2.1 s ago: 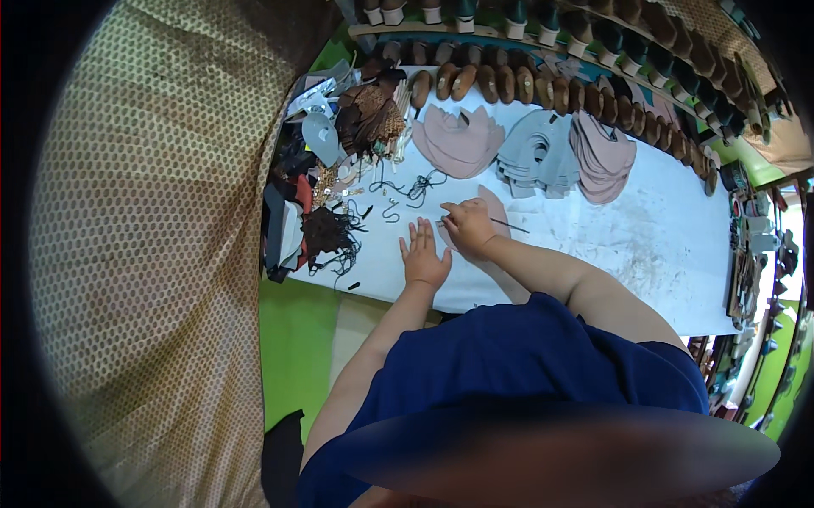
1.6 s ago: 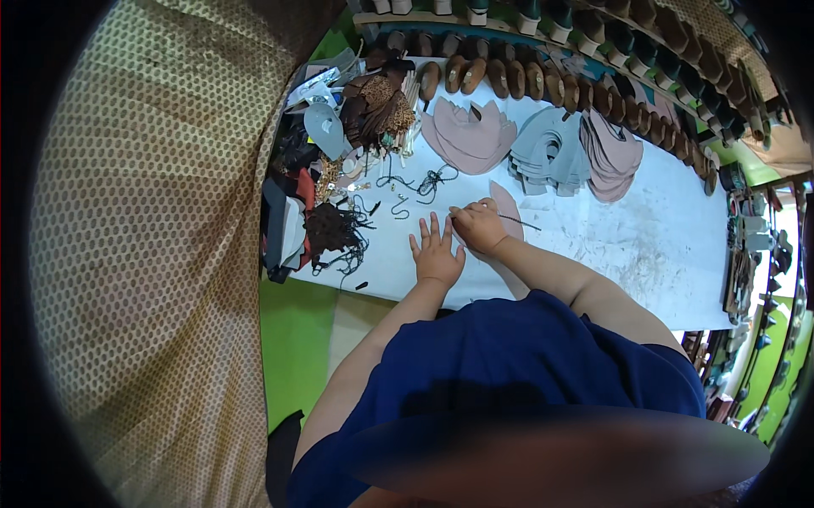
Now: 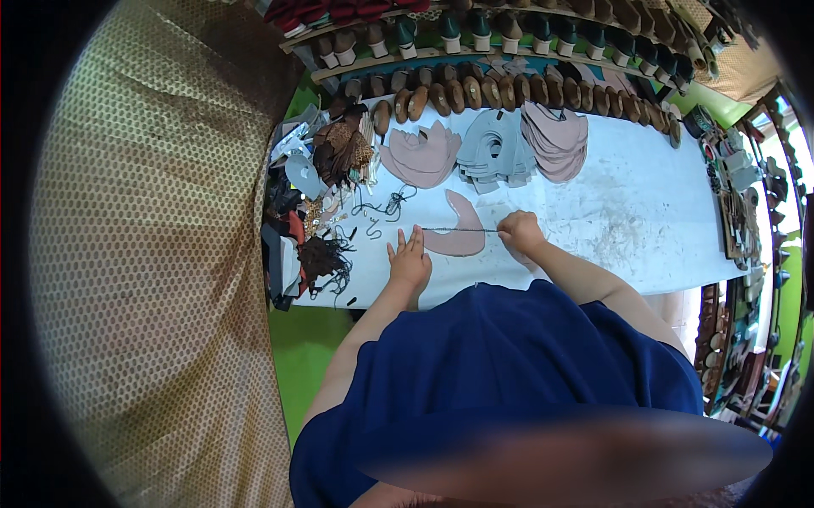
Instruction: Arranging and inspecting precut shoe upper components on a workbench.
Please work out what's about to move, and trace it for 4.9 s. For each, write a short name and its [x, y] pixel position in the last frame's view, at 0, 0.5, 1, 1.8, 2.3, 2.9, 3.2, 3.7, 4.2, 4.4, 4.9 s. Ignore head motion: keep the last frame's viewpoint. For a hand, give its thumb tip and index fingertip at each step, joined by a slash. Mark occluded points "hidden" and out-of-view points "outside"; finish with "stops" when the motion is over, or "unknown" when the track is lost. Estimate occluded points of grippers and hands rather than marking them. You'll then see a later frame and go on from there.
thin black tape strip: [459, 230] [461, 233] [455, 241] [455, 243] [453, 241] [458, 241] [459, 234] [457, 231] [455, 231] [455, 237] [457, 259]
pink U-shaped shoe upper: [464, 237] [464, 237] [464, 237] [464, 237] [464, 237] [464, 237] [464, 237] [464, 237] [462, 239] [462, 246] [460, 271]
left hand: [425, 257]/[417, 227] [426, 253]/[422, 227] [423, 254]/[422, 228] [423, 253]/[423, 228] [423, 252]/[407, 225] [441, 256]/[440, 231] unknown
right hand: [502, 237]/[502, 236] [501, 238]/[502, 237] [492, 254]/[494, 254] [495, 260]/[495, 257] [496, 258]/[495, 254] [499, 247]/[497, 241] [499, 230]/[489, 211] [494, 214]/[492, 210] [483, 252]/[481, 249] [482, 258]/[477, 253] [494, 245]/[492, 240]

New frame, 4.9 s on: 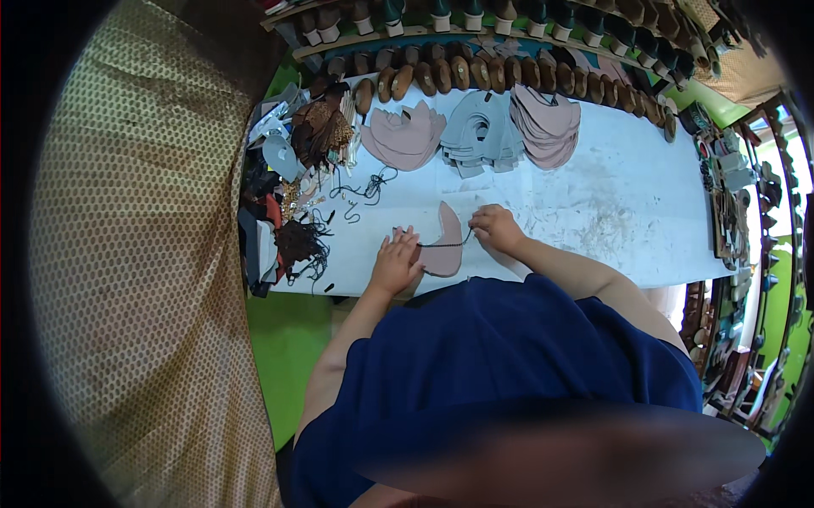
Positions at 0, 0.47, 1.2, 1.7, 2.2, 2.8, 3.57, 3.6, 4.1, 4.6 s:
thin black tape strip: [439, 245] [440, 239] [426, 242] [431, 231] [428, 223] [411, 242] [420, 256] [421, 256] [430, 245] [433, 237]
right hand: [477, 231]/[475, 226] [476, 227]/[476, 224] [478, 223]/[475, 218] [472, 215]/[471, 211] [457, 206]/[456, 203] [468, 247]/[465, 245] [464, 235]/[462, 231] [467, 231]/[465, 226] [464, 229]/[460, 223] [455, 224]/[451, 217]

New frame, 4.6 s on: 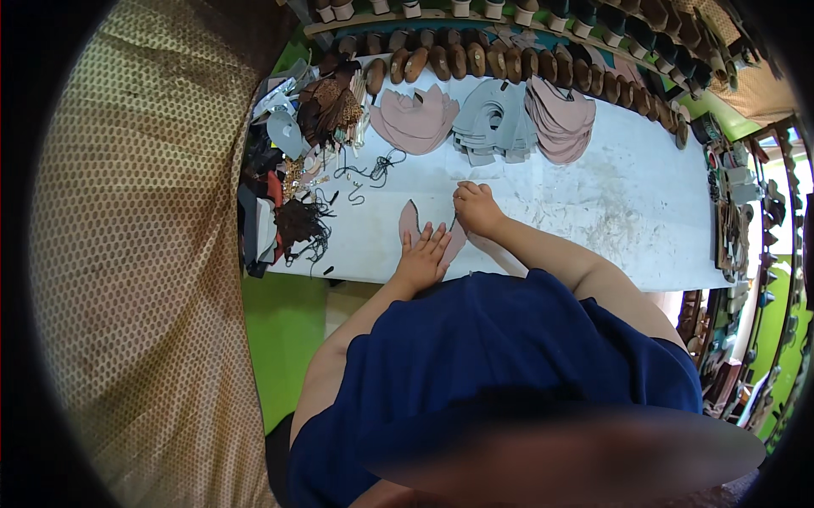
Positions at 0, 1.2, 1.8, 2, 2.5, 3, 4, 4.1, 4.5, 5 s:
thin black tape strip: [452, 225] [442, 240] [425, 236] [425, 236] [425, 236] [425, 236] [425, 236] [425, 236] [427, 241] hidden
pink U-shaped shoe upper: [438, 254] [428, 256] [428, 256] [428, 256] [428, 256] [428, 256] [428, 256] [428, 256] [424, 248] [500, 236]
left hand: [445, 264]/[447, 234] [434, 251]/[431, 219] [396, 246]/[376, 219] [396, 244]/[377, 218] [396, 245]/[378, 218] [395, 245]/[378, 219] [401, 239]/[382, 214] [403, 238]/[383, 213] [405, 236]/[383, 209] [400, 238]/[385, 205]
right hand: [461, 213]/[457, 205] [470, 203]/[468, 204] [466, 240]/[463, 210] [460, 259]/[447, 226] [445, 268]/[424, 240] [425, 241]/[410, 212] [446, 247]/[443, 207] [449, 247]/[452, 208] [437, 264]/[436, 257] [520, 223]/[516, 205]

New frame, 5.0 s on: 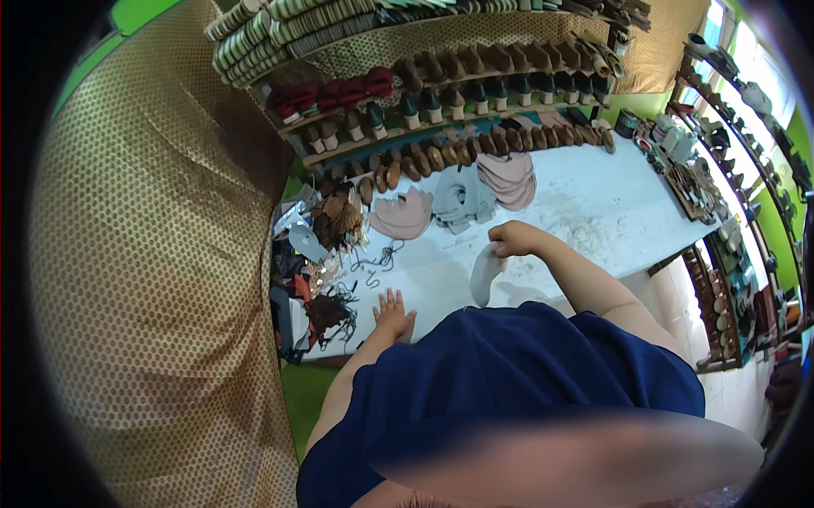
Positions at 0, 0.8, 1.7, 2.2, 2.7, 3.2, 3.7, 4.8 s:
pink U-shaped shoe upper: [487, 264] [517, 116] [570, 161] [610, 212] [600, 167] [570, 156] [571, 138] [571, 138]
pink U-shaped shoe upper: hidden hidden hidden hidden hidden [498, 184] [499, 181] [585, 172]
left hand: [415, 313]/[397, 291] [423, 316]/[393, 310] [430, 320]/[397, 307] [429, 315]/[400, 298] [476, 266]/[451, 255] [491, 268]/[467, 255] [491, 272]/[469, 258] unknown
right hand: [502, 256]/[495, 246] [519, 132]/[510, 127] [570, 166]/[561, 160] [609, 213]/[601, 208] [591, 176]/[582, 173] [556, 189]/[548, 183] [509, 193]/[502, 190] [591, 190]/[586, 186]

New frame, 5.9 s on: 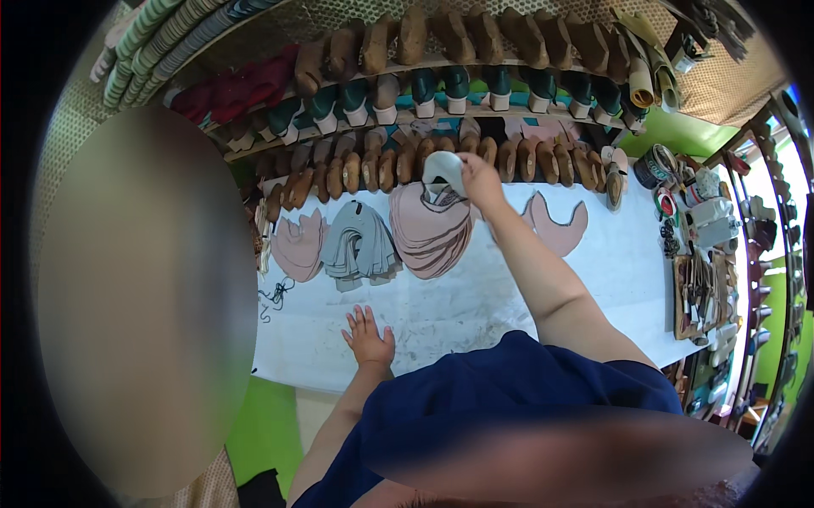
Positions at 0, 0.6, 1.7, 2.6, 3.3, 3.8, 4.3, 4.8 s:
pink U-shaped shoe upper: [560, 237] [560, 237] [560, 237] [560, 236] [553, 187] [531, 227] [520, 171] [508, 254]
pink U-shaped shoe upper: [444, 169] [512, 250] [503, 222] [509, 244] stops
right hand: [462, 165]/[457, 156] [514, 267]/[505, 258] [518, 230]/[508, 225] [546, 253]/[545, 231] [570, 197]/[564, 185] [555, 232]/[548, 223] [539, 194]/[530, 186] [508, 278]/[499, 266]

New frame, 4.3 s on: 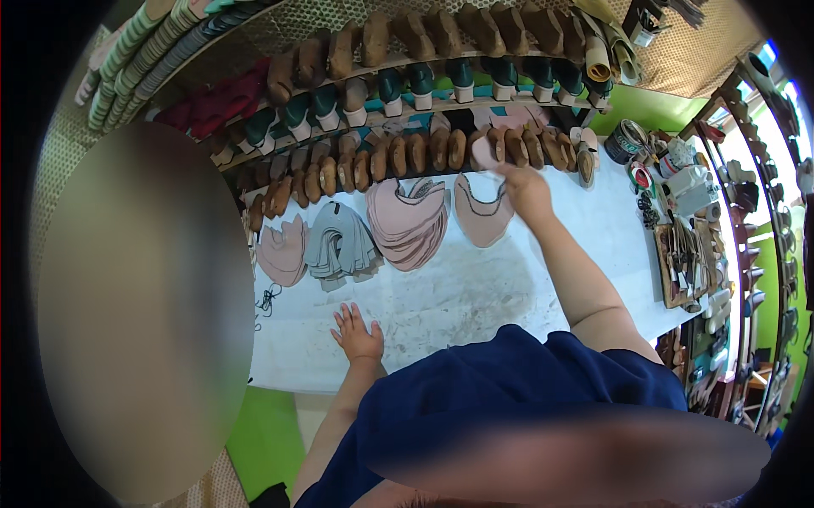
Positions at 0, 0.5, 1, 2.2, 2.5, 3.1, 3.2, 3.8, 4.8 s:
pink U-shaped shoe upper: [487, 155] [486, 238] stops
pink U-shaped shoe upper: [404, 215] [404, 215] [401, 216] [472, 221] [484, 252] stops
pink U-shaped shoe upper: hidden hidden hidden [405, 213] [405, 213] [404, 213] [398, 213] [432, 162] [487, 268]
right hand: [511, 177]/[501, 170] [489, 264]/[479, 253] [413, 232]/[410, 216] [485, 237]/[474, 231] [493, 274]/[483, 268] [417, 237]/[411, 221] [400, 233]/[394, 216] [449, 158]/[447, 153] [496, 288]/[488, 285]

